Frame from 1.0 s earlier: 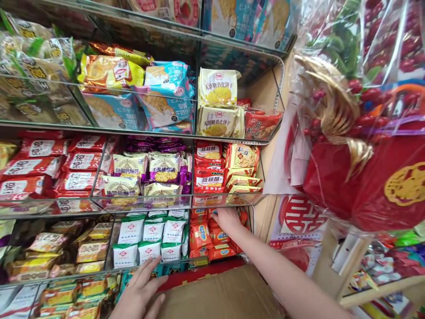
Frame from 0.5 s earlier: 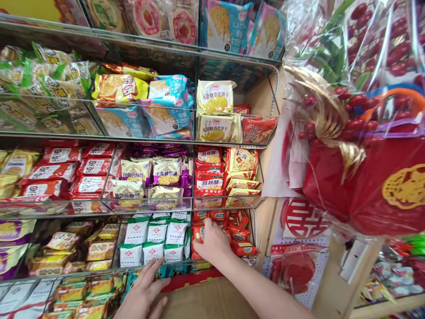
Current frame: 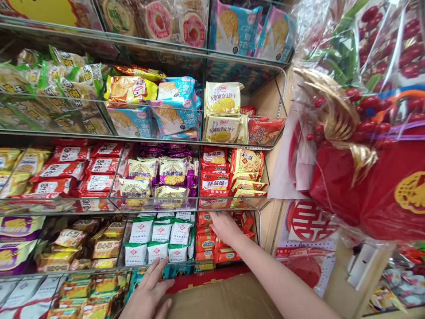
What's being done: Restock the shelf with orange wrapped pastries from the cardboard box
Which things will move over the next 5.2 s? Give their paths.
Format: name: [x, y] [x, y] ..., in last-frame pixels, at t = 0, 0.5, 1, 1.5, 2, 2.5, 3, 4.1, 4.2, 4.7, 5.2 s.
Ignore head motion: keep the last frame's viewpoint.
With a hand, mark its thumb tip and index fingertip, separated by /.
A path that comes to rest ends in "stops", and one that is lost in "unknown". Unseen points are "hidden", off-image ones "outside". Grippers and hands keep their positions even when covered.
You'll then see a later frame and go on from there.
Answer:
orange wrapped pastry: hidden [196, 248] [217, 222] hidden hidden hidden hidden hidden hidden hidden hidden
left hand: [165, 294]/[174, 280] [184, 284]/[186, 254] [207, 226]/[212, 223] [208, 220]/[212, 208] [215, 222]/[226, 213] [218, 224]/[223, 216] stops
right hand: [213, 223]/[206, 211] [206, 256]/[202, 236] [217, 230]/[216, 221] [226, 212]/[222, 207] [256, 225]/[249, 223] [256, 221]/[249, 220] [238, 225]/[234, 215] [238, 227]/[239, 215] [238, 225]/[241, 215] [236, 219]/[238, 217] [236, 216]/[241, 213]

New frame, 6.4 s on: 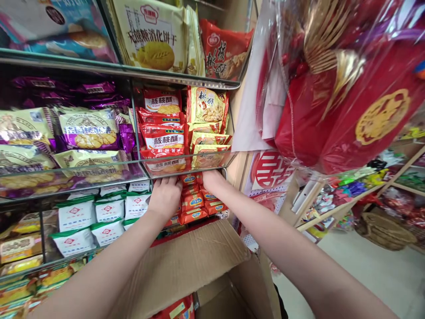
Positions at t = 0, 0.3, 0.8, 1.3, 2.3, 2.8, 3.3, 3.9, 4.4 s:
left hand: [177, 189]/[180, 186] [191, 189]/[198, 181] [205, 177]/[205, 170] [206, 177]/[211, 169] [204, 172]/[213, 168] [199, 204]/[200, 194] [185, 209]/[186, 204] [186, 211]/[189, 207] [185, 212]/[189, 208]
right hand: [203, 176]/[198, 173] [210, 193]/[208, 196] [254, 243]/[246, 246] [276, 265]/[269, 266] [276, 287]/[271, 289] [280, 280]/[274, 277] [219, 203]/[211, 198] [212, 202]/[206, 201] [208, 191]/[203, 194]

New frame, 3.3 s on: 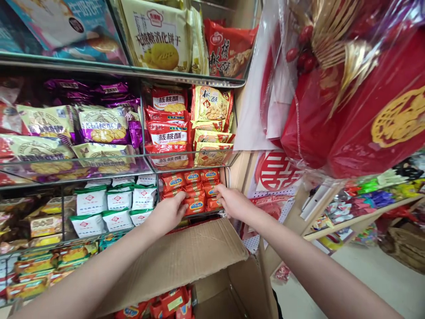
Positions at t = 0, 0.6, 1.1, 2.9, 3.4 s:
orange wrapped pastry: hidden hidden hidden outside [225, 279]
left hand: [187, 205]/[189, 200] [188, 206]/[192, 203] [187, 207]/[191, 204] outside [224, 292]/[210, 257]
right hand: [221, 201]/[213, 196] [213, 199]/[208, 198] [210, 189]/[206, 191] outside/[201, 313] [239, 290]/[238, 276]

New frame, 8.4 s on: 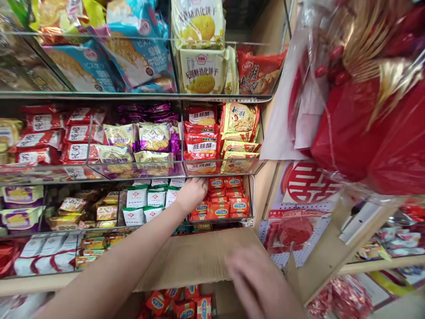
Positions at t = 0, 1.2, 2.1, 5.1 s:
left hand: [205, 188]/[208, 184] [116, 283]/[127, 270] [125, 278]/[131, 268] [133, 266]/[142, 257]
right hand: [228, 249]/[214, 239] [205, 187]/[202, 184] [208, 184]/[210, 182] [224, 213]/[224, 206]

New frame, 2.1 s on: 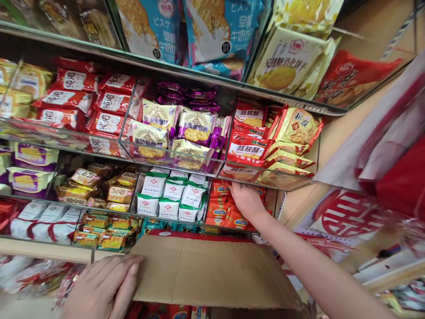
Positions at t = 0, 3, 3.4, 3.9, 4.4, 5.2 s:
orange wrapped pastry: hidden [244, 214] [250, 195] [248, 188] hidden hidden
left hand: [135, 274]/[141, 263] [144, 261]/[154, 253] [230, 210]/[237, 193] [235, 194]/[234, 178] [236, 193]/[234, 179] [235, 192]/[227, 178]
right hand: [232, 187]/[232, 184] [245, 222]/[246, 214] [254, 198]/[256, 194] [255, 187]/[262, 184] [241, 176]/[238, 175] [239, 184]/[231, 174]

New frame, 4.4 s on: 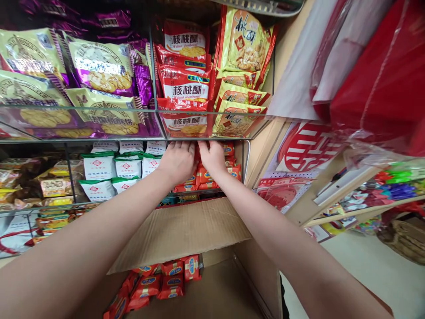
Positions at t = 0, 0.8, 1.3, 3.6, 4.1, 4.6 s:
orange wrapped pastry: hidden hidden hidden hidden [207, 306] [235, 235]
left hand: [197, 158]/[194, 145] [194, 157]/[185, 144] [183, 157]/[190, 145] unknown
right hand: [199, 139]/[197, 139] [200, 148]/[190, 140] [210, 182]/[207, 160] [195, 265]/[192, 255] [219, 291]/[226, 297] [243, 241]/[240, 221]

